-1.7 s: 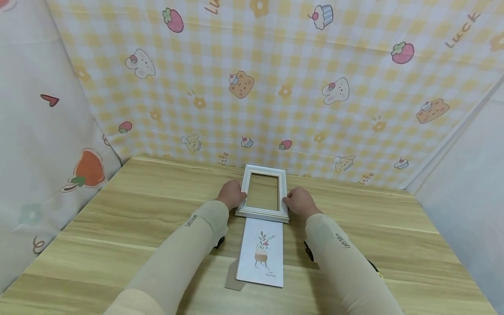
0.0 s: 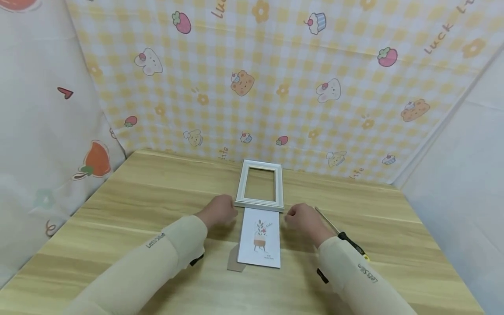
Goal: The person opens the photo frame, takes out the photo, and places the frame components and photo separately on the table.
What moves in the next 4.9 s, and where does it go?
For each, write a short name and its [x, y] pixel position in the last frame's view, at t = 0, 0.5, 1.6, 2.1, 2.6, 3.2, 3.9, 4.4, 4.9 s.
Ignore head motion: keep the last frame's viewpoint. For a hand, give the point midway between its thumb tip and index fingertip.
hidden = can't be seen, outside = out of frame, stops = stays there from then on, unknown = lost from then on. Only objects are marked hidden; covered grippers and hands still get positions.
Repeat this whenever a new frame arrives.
photo with plant illustration: [260, 237] [260, 237] [263, 238] [267, 240] [271, 242] stops
brown backing board with stand: [234, 260] [234, 260] [238, 265] [242, 267] [247, 269] stops
left hand: [228, 213] [236, 233] [244, 243] [247, 244] [252, 245] [254, 242] [254, 242] [253, 243] [250, 240]
right hand: [285, 221] [279, 239] [278, 244] [282, 244] [286, 244] stops

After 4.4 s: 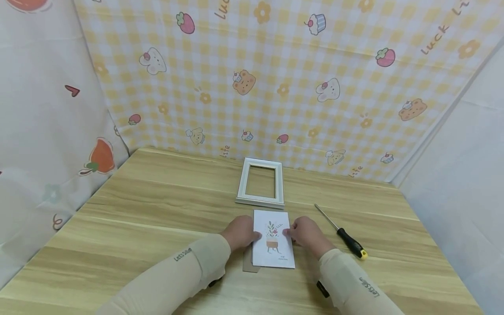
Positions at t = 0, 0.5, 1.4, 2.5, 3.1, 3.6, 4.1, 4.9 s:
clear plastic sheet: hidden [271, 238] [259, 235] [224, 230] [219, 232] [218, 231] [219, 232] [217, 228]
left hand: [254, 238] [251, 234] [237, 231] [204, 230] [198, 230] [199, 232] [199, 232] [231, 226]
right hand: [287, 237] [286, 237] [274, 235] [243, 234] [235, 237] [234, 236] [234, 236] [269, 214]

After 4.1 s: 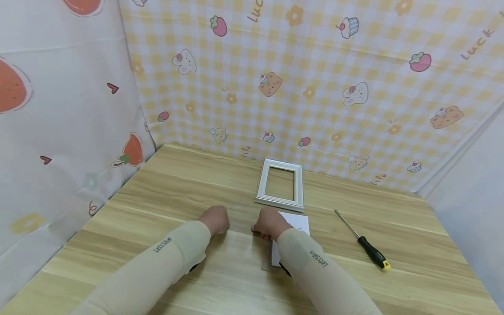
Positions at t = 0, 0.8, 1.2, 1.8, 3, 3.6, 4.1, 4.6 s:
left hand: [220, 228] [252, 224] [264, 234] [271, 243] [274, 243] [271, 239] [272, 240] [268, 238]
right hand: [253, 234] [289, 216] [308, 227] [308, 250] [306, 251] [305, 249] stops

